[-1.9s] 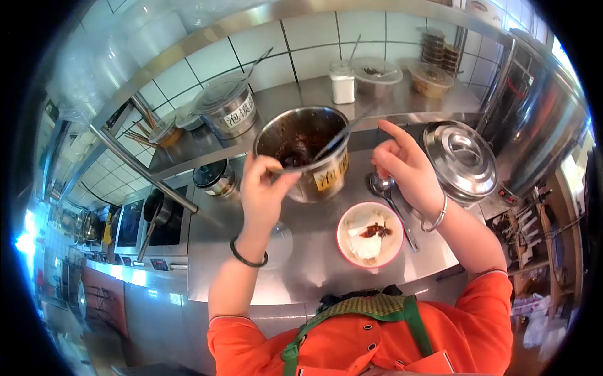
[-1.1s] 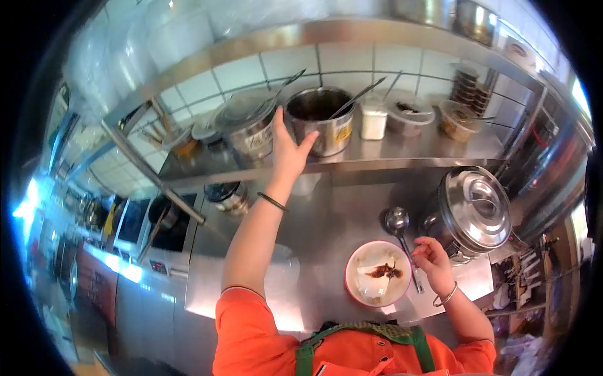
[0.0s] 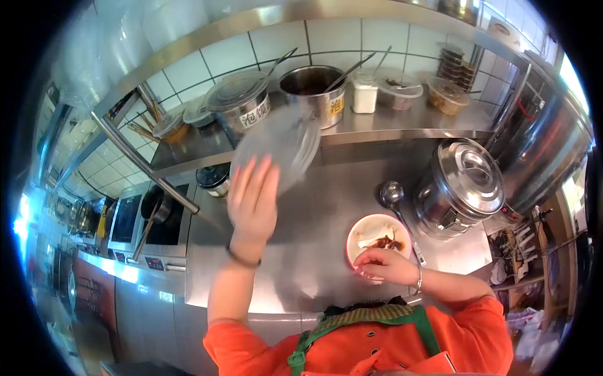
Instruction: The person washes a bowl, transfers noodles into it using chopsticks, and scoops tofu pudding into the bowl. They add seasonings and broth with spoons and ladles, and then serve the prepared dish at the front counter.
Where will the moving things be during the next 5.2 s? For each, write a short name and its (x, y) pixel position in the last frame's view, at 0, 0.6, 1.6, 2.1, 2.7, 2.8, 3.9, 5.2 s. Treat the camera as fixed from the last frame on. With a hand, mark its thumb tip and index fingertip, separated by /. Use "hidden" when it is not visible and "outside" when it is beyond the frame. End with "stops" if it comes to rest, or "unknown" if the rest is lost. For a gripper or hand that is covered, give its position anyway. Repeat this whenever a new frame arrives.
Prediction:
translucent plastic lid: (277, 150) (324, 80) hidden hidden hidden hidden (313, 79) (313, 79)
left hand: (268, 183)/(274, 168) (313, 103)/(325, 77) outside outside outside outside (267, 329)/(273, 321) outside
right hand: (363, 271)/(356, 267) (417, 264)/(414, 260) outside unknown

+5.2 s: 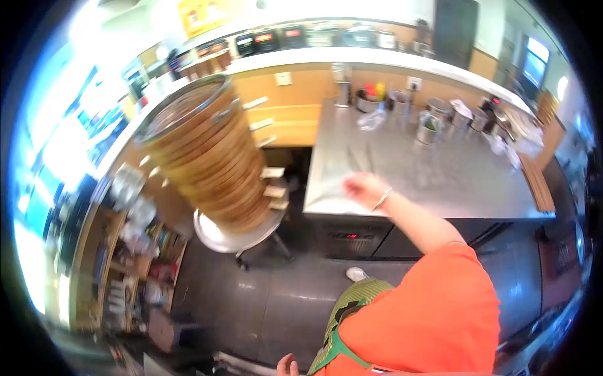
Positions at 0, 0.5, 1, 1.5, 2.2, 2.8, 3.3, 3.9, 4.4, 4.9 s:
pinch of chopped red chili: hidden hidden hidden hidden (389, 87) outside outside outside outside outside
left hand: (296, 362)/(290, 355) (340, 246)/(335, 241) unknown
right hand: (353, 182)/(350, 183) (436, 107)/(436, 105) unknown

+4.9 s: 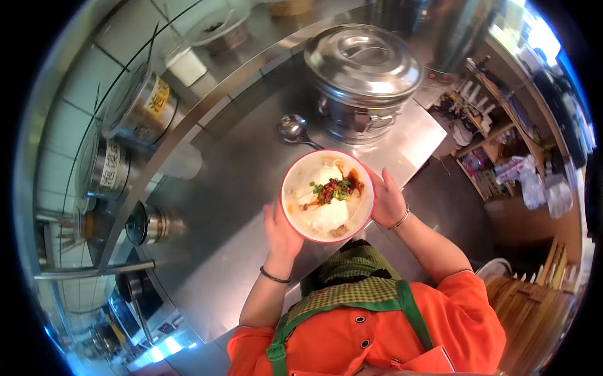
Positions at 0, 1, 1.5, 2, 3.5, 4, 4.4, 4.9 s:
red-rimmed bowl of tofu pudding: (327, 196) (319, 209) (307, 205) stops
steel ladle: (302, 137) (302, 137) (302, 137) (302, 137) (257, 211) (273, 247) (287, 252) (338, 220)
black saucepan with steel handle: (131, 284) (131, 284) (131, 284) (131, 284) (125, 286) (149, 310) (195, 285) (217, 254)
pair of wooden chopsticks: hidden hidden hidden hidden (132, 292) (164, 325) (212, 300) (233, 273)
pinch of chopped green herbs: (329, 190) (320, 205) (299, 205) (297, 213) stops
pinch of chopped red chili: (330, 190) (320, 205) (305, 203) hidden hidden hidden hidden (297, 214)
left hand: (262, 204)/(289, 186) (263, 223)/(284, 204) (257, 222)/(273, 204) (199, 166)/(197, 163) (153, 322)/(152, 321) (184, 363)/(180, 361) (230, 352)/(224, 353) (243, 329)/(237, 327)

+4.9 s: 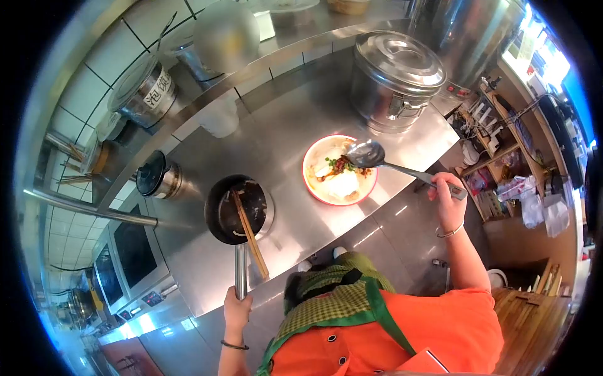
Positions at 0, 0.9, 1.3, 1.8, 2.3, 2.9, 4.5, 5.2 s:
steel ladle: (384, 164) (352, 185) (341, 187) (331, 191) (323, 190) (322, 173) (325, 201) (295, 204)
black saucepan with steel handle: (238, 210) (247, 200) (249, 197) (259, 200) (268, 201) (273, 201) (269, 202) (269, 203)
pair of wooden chopsticks: (250, 234) (260, 223) (260, 221) (266, 229) (268, 231) (272, 231) (266, 232) (266, 234)
left hand: (249, 297)/(242, 296) (255, 283)/(247, 283) (250, 281)/(243, 281) (240, 288)/(233, 279) (229, 286)/(220, 272) (231, 285)/(222, 270) (222, 283)/(214, 268) (223, 284)/(216, 271)
right hand: (438, 179)/(433, 181) (415, 210)/(411, 202) (396, 228)/(392, 218) (378, 240)/(375, 231) (379, 228)/(376, 221) (368, 205)/(368, 196) (400, 211)/(391, 215) (349, 270)/(341, 269)

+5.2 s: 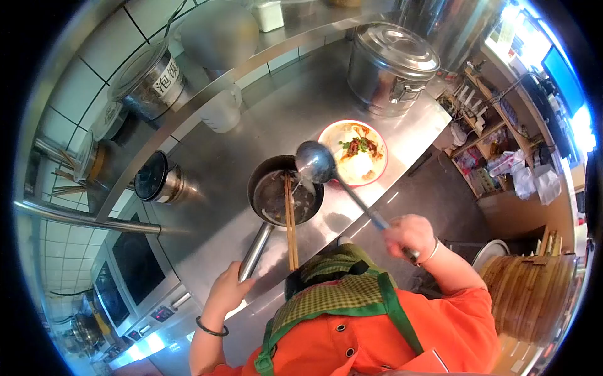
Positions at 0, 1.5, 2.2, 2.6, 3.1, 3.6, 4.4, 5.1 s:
steel ladle: (335, 178) (335, 179) (357, 169) (356, 168) (350, 160) (356, 169) (339, 175) (359, 171)
right hand: (392, 237)/(387, 235) (386, 237)/(383, 230) (387, 220)/(386, 216) (398, 210)/(396, 207) (388, 225)/(385, 220) (384, 222)/(384, 216) (384, 232)/(382, 226) (386, 224)/(386, 219)

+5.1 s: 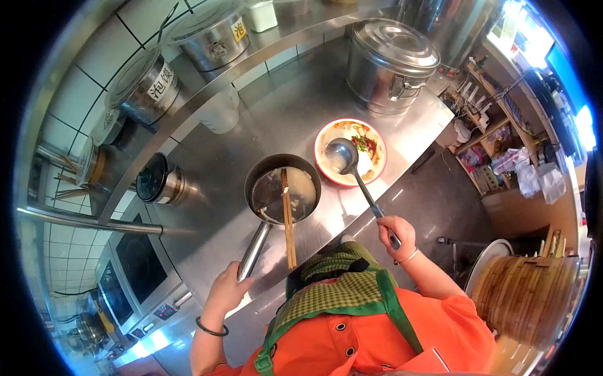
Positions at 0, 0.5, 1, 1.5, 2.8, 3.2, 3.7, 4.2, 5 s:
red-rimmed bowl of tofu pudding: (351, 152) (351, 152) (351, 152) (351, 152) (351, 152) (351, 152) (351, 152) (351, 152) (380, 142)
steel ladle: (355, 172) (355, 173) (335, 179) (357, 167) (346, 175) (296, 184) (277, 186) (280, 181) (280, 181)
black saucepan with steel handle: (283, 189) (282, 189) (284, 189) (282, 190) (282, 189) (274, 182) (261, 172) (270, 170) (270, 170)
pair of wooden chopsticks: (287, 218) (288, 218) (289, 216) (288, 218) (288, 218) (282, 216) (271, 199) (282, 194) (282, 194)
pinch of chopped green herbs: (361, 144) (361, 144) (361, 144) (361, 144) (361, 144) (361, 144) (361, 144) (361, 144) (383, 137)
pinch of chopped red chili: (354, 145) (354, 145) (354, 145) (354, 145) (354, 145) (354, 145) (354, 145) (354, 145) (386, 136)
left hand: (251, 281)/(240, 269) (251, 281)/(240, 269) (253, 279)/(241, 268) (255, 281)/(244, 271) (256, 281)/(246, 270) (261, 273)/(252, 268) (256, 260)/(247, 253) (336, 209)/(328, 201) (343, 155)/(349, 146)
right hand: (382, 226)/(382, 221) (384, 224)/(384, 221) (377, 232)/(377, 225) (387, 229)/(386, 223) (380, 228)/(381, 224) (325, 228)/(326, 219) (325, 225)/(315, 196) (392, 132)/(383, 130) (420, 116)/(395, 119)

